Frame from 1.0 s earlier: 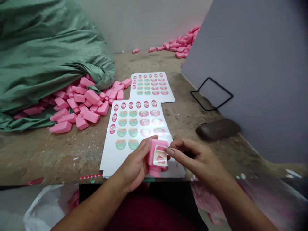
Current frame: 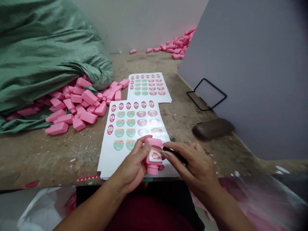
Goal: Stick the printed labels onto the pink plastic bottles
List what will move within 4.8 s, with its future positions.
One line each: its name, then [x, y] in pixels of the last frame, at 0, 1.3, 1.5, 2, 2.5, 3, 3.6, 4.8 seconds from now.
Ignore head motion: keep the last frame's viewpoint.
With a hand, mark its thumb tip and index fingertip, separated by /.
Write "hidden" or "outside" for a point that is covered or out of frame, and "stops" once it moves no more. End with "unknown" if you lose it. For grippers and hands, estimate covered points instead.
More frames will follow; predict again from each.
pink plastic bottle: [154, 156] [151, 156] [153, 158] [156, 162] [155, 159] stops
black craft knife: [175, 155] [177, 153] [177, 154] [173, 159] [176, 154] [184, 154] [175, 151] [174, 149]
pink and cream label: [155, 154] [153, 154] [155, 155] [156, 160] [159, 160] [160, 159] [158, 161] [156, 157]
left hand: [151, 141]/[152, 138] [150, 143]/[149, 136] [150, 144]/[151, 137] [151, 146]/[154, 143] [155, 149]/[153, 139] [153, 150]/[151, 141] [145, 142]/[149, 138] [147, 142]/[150, 140]
right hand: [166, 150]/[163, 147] [166, 149]/[162, 149] [164, 150]/[163, 149] [163, 153]/[167, 158] [162, 154]/[166, 157] [173, 152]/[176, 156] [160, 151]/[166, 140] [160, 148]/[164, 139]

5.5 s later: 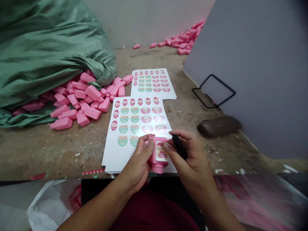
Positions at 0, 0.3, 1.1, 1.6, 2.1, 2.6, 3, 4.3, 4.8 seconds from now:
pink plastic bottle: [158, 154] [155, 152] [152, 160] [52, 201] hidden hidden hidden hidden hidden
black craft knife: [179, 146] [173, 148] [175, 137] [162, 155] [152, 168] [152, 170] [159, 168] [158, 91] [164, 92]
white sheet of printed labels: [139, 132] [139, 132] [139, 132] [139, 132] [139, 132] [139, 132] [139, 132] [149, 81] [149, 84]
pink and cream label: [162, 151] [159, 150] [153, 156] hidden hidden hidden hidden hidden hidden
left hand: [155, 139]/[155, 136] [162, 144]/[152, 135] [157, 153]/[153, 141] [55, 201]/[61, 184] [67, 158]/[71, 152] [98, 152]/[101, 147] [89, 148]/[95, 147] unknown
right hand: [166, 144]/[169, 136] [164, 145]/[163, 135] [162, 138]/[164, 135] unknown

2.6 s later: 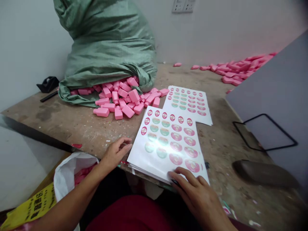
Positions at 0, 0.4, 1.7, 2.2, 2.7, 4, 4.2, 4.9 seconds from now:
pink plastic bottle: [118, 114] [118, 114] [118, 114] [118, 114] hidden [153, 144] stops
black craft knife: [177, 184] [185, 186] [196, 110] [202, 113] [207, 157] [178, 168] stops
white sheet of printed labels: [169, 140] [169, 140] [188, 98] [187, 100] [189, 103] stops
left hand: [132, 144]/[132, 142] [125, 139]/[125, 140] unknown
right hand: [178, 180]/[169, 174] [180, 179]/[172, 179] [191, 112]/[194, 111] [200, 116]/[199, 114] [192, 151]/[190, 151] [172, 163]/[169, 162] [171, 162]/[169, 163] [170, 162]/[170, 166]

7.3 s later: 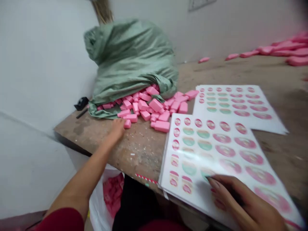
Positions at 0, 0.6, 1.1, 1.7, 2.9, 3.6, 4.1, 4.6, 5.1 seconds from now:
pink plastic bottle: [127, 124] [181, 149] [181, 157] [179, 156] [183, 159] [202, 178] [194, 180] hidden hidden
black craft knife: [226, 189] [213, 191] [210, 189] [209, 189] [239, 187] [240, 183] [240, 181] [219, 182] [213, 185]
pink and cream label: [187, 185] [187, 185] [187, 185] [187, 183] [205, 181] [204, 179] [193, 177] hidden hidden
left hand: [122, 128]/[126, 121] [181, 157]/[179, 147] [188, 155]/[181, 146] [181, 149]/[181, 145] [188, 152]/[184, 146] [190, 153]/[200, 158] [211, 188]/[192, 164] [150, 144]/[154, 137] [168, 133]/[165, 122]
right hand: [209, 183]/[204, 180] [202, 182]/[199, 183] [200, 180]/[199, 183] [200, 180]/[200, 184] [210, 175]/[223, 189] [211, 172]/[218, 181] [216, 167]/[219, 173] [200, 173]/[200, 175] [201, 179]/[199, 179]

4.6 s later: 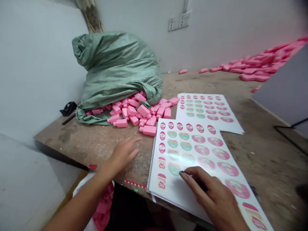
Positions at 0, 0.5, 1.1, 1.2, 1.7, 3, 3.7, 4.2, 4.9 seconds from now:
pink plastic bottle: [149, 130] [153, 133] [163, 160] [163, 160] [163, 160] [176, 175] [155, 187] hidden hidden
pink plastic bottle: [134, 121] [134, 121] [134, 121] [134, 121] [134, 121] [134, 121] [134, 121] [135, 120] [158, 146]
black craft knife: [198, 182] [194, 185] [186, 188] [186, 188] [185, 187] [205, 174] [198, 171] [194, 173] [190, 174]
pink and cream label: [162, 182] [162, 182] [162, 182] [162, 182] [166, 183] [180, 172] [157, 186] hidden hidden
left hand: [139, 149]/[142, 142] [155, 138]/[153, 128] [169, 159]/[166, 150] [170, 159]/[166, 151] [167, 157]/[166, 151] [170, 156]/[176, 155] [158, 200]/[156, 174] [138, 124]/[140, 120] [163, 143]/[160, 138]
right hand: [183, 174]/[184, 177] [184, 180]/[183, 181] [178, 180]/[179, 185] [179, 180]/[180, 186] [177, 180]/[180, 186] [184, 166]/[193, 178] [182, 167]/[191, 171] unknown

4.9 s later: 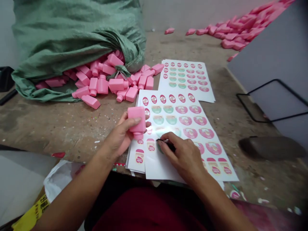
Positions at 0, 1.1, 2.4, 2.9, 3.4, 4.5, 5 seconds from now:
pink plastic bottle: [137, 122] [144, 126] [155, 146] [110, 169] hidden hidden hidden
pink plastic bottle: [91, 101] [91, 101] [91, 101] [91, 101] [89, 103] [165, 140] [164, 139]
black craft knife: [168, 145] [164, 144] [181, 140] [181, 145] [230, 149] [186, 163] [183, 162]
white sheet of printed labels: [180, 130] [180, 133] [182, 136] [182, 136] [182, 136] [169, 132] [169, 131]
pink and cream label: [151, 146] [148, 146] [164, 146] [104, 181] hidden hidden hidden
left hand: [142, 119]/[140, 112] [147, 119]/[144, 116] [163, 137]/[154, 129] [112, 191]/[117, 153] [97, 109]/[98, 102] [171, 133]/[163, 127] [170, 133]/[164, 128]
right hand: [161, 141]/[161, 143] [157, 139]/[159, 143] [166, 135]/[170, 141] [163, 143]/[168, 139] [220, 145]/[228, 145] [179, 157]/[175, 157] [178, 156]/[176, 158]

